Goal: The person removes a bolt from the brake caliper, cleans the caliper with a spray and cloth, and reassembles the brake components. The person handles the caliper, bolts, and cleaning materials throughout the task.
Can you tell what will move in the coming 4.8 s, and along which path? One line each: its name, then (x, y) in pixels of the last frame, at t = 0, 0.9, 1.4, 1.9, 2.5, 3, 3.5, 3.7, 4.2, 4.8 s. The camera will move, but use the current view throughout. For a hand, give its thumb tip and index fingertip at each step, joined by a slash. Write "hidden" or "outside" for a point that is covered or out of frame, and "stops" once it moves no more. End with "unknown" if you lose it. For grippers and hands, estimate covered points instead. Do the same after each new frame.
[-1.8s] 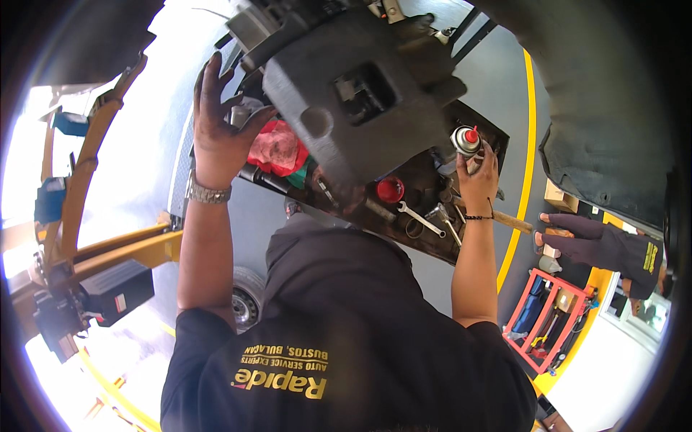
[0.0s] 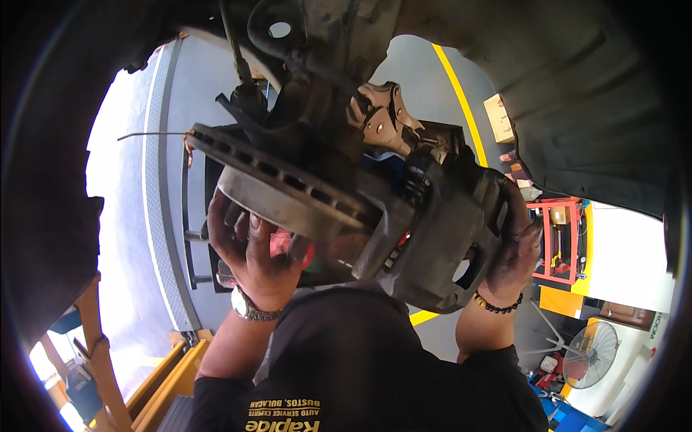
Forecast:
brake caliper and disc assembly: (389, 221) (361, 234) (295, 205) (284, 166) (259, 169) (258, 174) (317, 186) (321, 181) (316, 191) (315, 196)
caliper slide pin bolt: (346, 260) (346, 260) (346, 260) (346, 260) (346, 260) (346, 260) (369, 246) (377, 241) (405, 222) (400, 168)
left hand: (306, 227)/(255, 197) (246, 253)/(216, 228) (256, 227)/(226, 205) (254, 209)/(201, 187) (258, 220)/(215, 193) (260, 226)/(218, 207) (377, 235)/(379, 193) (378, 229)/(381, 193) (382, 233)/(386, 210) (363, 234)/(385, 202)
right hand: (543, 230)/(488, 170) (510, 205)/(441, 174) (455, 176)/(406, 142) (391, 208)/(375, 182) (369, 270)/(373, 267) (347, 270)/(353, 263) (346, 264)/(346, 265) (348, 264)/(348, 264) (401, 225)/(404, 215) (428, 149)/(407, 142)

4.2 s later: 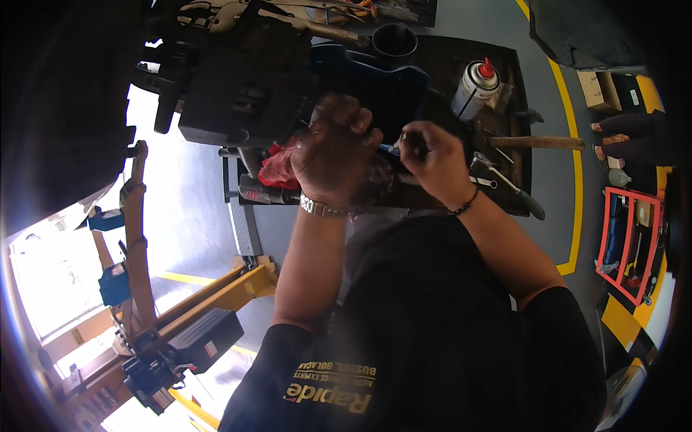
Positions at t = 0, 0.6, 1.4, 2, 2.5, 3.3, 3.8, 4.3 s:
caliper slide pin bolt: (401, 139) (335, 58) (333, 43) (332, 45) (326, 58) (322, 53) (314, 55) (318, 50)
left hand: (316, 131)/(323, 106) (291, 131)/(314, 96) (304, 108)/(309, 88) (298, 117)/(309, 95) (300, 125)/(298, 102) (299, 122)/(304, 96) (292, 126)/(304, 91) (285, 118)/(304, 85)
right hand: (399, 144)/(405, 132) (365, 31)/(354, 34) (357, 14)/(360, 20) (356, 13)/(356, 25) (351, 27)/(350, 34) (343, 24)/(335, 35) (332, 35)/(324, 21) (333, 21)/(331, 14)

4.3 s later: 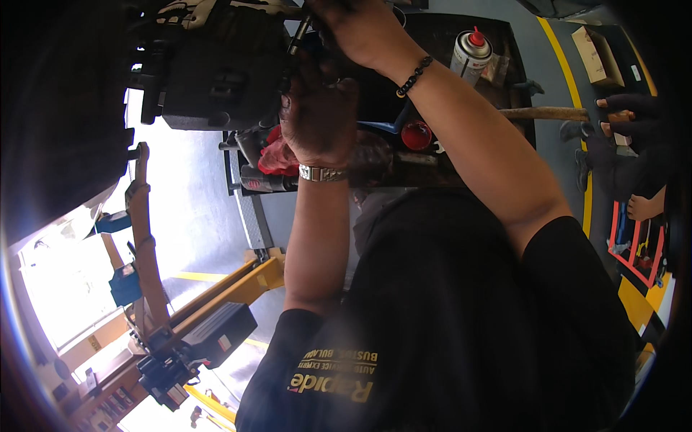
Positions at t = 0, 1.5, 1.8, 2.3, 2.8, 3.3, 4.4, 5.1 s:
brake caliper and disc assembly: (216, 76) (212, 64) (222, 61) (211, 61) (197, 67) (204, 66) (249, 48) (227, 66)
left hand: (272, 100)/(288, 67) (302, 158)/(304, 141) (298, 157)/(302, 142) (211, 192)/(193, 162) (224, 111)/(154, 99) (229, 109)/(164, 95) (261, 102)/(177, 82) (252, 100)/(173, 84)
right hand: (310, 3)/outside (277, 122)/(317, 27) (268, 121)/(308, 25) (272, 127)/(315, 31) (279, 128)/(317, 32) (282, 131)/(314, 30) (318, 120)/(329, 31) (337, 35)/(336, 47)

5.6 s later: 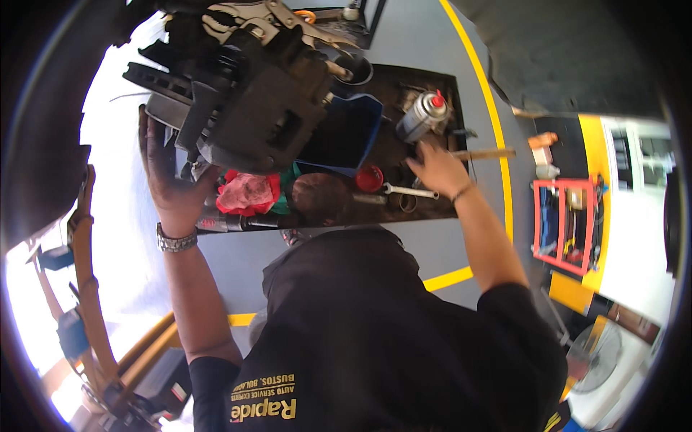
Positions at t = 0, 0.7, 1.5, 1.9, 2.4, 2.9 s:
brake caliper and disc assembly: (249, 108) (261, 117) stops
ratchet wrench with socket: (416, 187) (368, 183) (361, 168) (345, 68) (325, 74) (323, 74)
left hand: (219, 159)/(155, 115) (367, 187)/(366, 175) (349, 164)/(354, 147) (297, 159)/(281, 148) (264, 178)/(258, 179) (266, 174)/(264, 175)
right hand: (408, 159)/(421, 151) (376, 197)/(388, 174) (373, 178)/(366, 143) (346, 73)/(350, 67) (329, 87)/(326, 53) (321, 77)/(322, 54)

